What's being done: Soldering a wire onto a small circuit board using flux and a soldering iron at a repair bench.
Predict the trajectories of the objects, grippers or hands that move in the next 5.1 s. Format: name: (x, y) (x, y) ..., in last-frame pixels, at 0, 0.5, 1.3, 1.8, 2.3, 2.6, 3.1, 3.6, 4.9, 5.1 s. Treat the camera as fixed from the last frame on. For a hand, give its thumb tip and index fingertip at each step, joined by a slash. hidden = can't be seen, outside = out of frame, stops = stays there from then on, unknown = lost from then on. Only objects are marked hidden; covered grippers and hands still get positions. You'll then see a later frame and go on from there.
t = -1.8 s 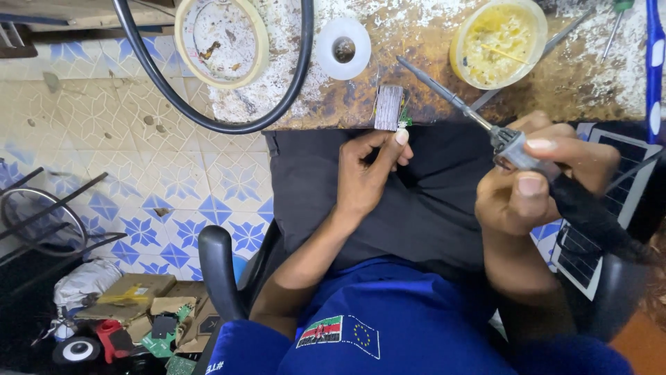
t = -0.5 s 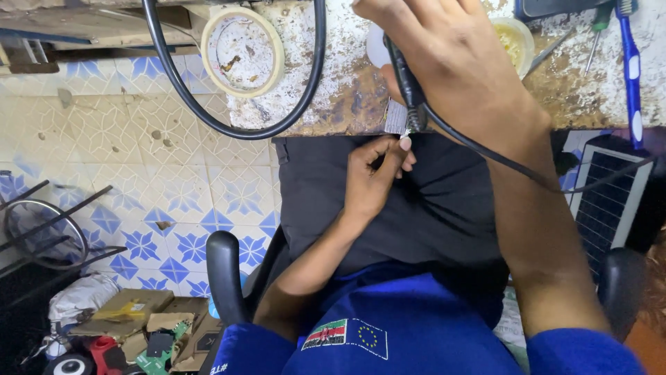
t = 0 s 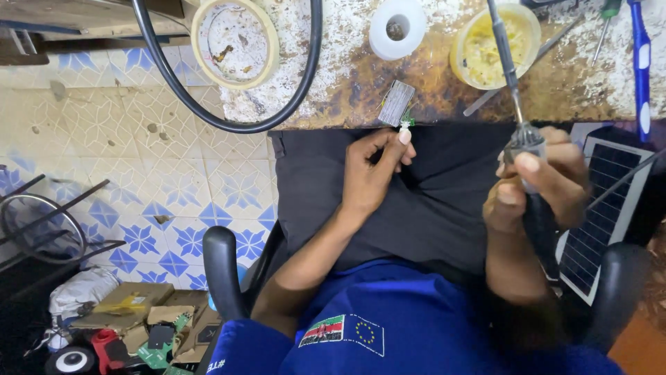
soldering iron: (527, 146) (480, 173) (493, 180) (479, 202) (476, 199) (475, 200) (473, 201) (475, 199) (470, 202) (470, 202)
right hand: (509, 189)/(522, 163) (473, 202)/(467, 191) (497, 206)/(488, 204) (489, 220)/(476, 216) (488, 216)/(475, 214) (486, 219)/(472, 213) (482, 219)/(469, 214) (482, 214)/(467, 212) (473, 221)/(458, 217) (472, 223)/(457, 217)

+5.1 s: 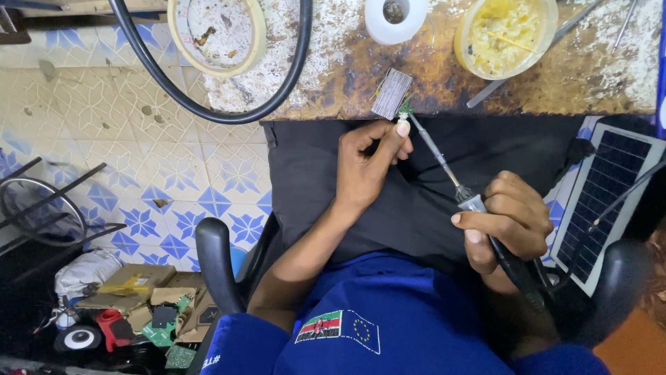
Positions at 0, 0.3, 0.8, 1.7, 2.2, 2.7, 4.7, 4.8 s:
soldering iron: (470, 203) (469, 204) (474, 206) (476, 202) (593, 211) (594, 137) (619, 153) (598, 143)
right hand: (472, 226)/(456, 218) (471, 227)/(455, 218) (477, 226)/(461, 219) (482, 221)/(465, 213) (633, 196)/(650, 193) (631, 169)/(621, 158) outside (639, 169)/(616, 159)

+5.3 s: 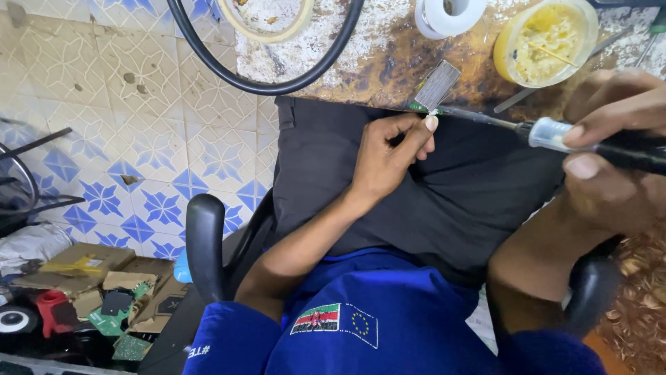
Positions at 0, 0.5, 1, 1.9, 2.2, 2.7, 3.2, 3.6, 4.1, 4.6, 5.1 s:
soldering iron: (552, 134) (582, 81) (561, 77) (554, 76) (551, 79) (541, 72) (536, 71) (537, 70) (588, 79) (595, 195) (517, 225)
small green circuit board with white connector: (430, 109) (429, 109) (429, 109) (429, 109) (429, 109) (428, 110) (428, 109) (429, 109) (425, 109) (433, 103) (442, 98)
left hand: (432, 121)/(429, 153) (428, 120)/(425, 153) (428, 120)/(425, 153) (428, 119)/(426, 153) (428, 119)/(425, 154) (427, 119)/(424, 154) (428, 117)/(424, 153) (427, 118)/(423, 153) (425, 119)/(422, 155) (428, 122)/(433, 149) (435, 121)/(448, 140)
right hand: (566, 148)/(577, 138) (625, 94)/(613, 83) (600, 83)/(595, 73) (591, 80)/(584, 73) (592, 83)/(586, 72) (583, 84)/(570, 69) (572, 80)/(560, 65) (575, 79)/(564, 64) (618, 92)/(620, 85) (616, 212)/(636, 218) (522, 240)/(545, 249)

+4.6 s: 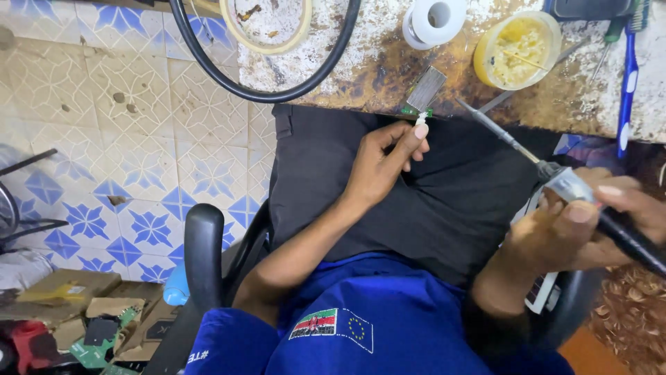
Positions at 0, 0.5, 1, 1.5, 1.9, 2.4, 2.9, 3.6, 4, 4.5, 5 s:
soldering iron: (567, 185) (504, 217) (483, 218) (461, 209) (457, 207) (453, 206) stops
small green circuit board with white connector: (420, 114) (428, 110) (433, 108) stops
left hand: (419, 129)/(423, 154) (424, 129)/(437, 145) (441, 136)/(458, 140) (421, 141)/(435, 137) stops
right hand: (586, 198)/(603, 203) (509, 229)/(530, 237) (488, 230)/(509, 239) (459, 218)/(472, 226) (453, 217)/(466, 225) (447, 218)/(461, 228) (441, 217)/(453, 226) (444, 217)/(456, 226) (440, 215)/(452, 223) stops

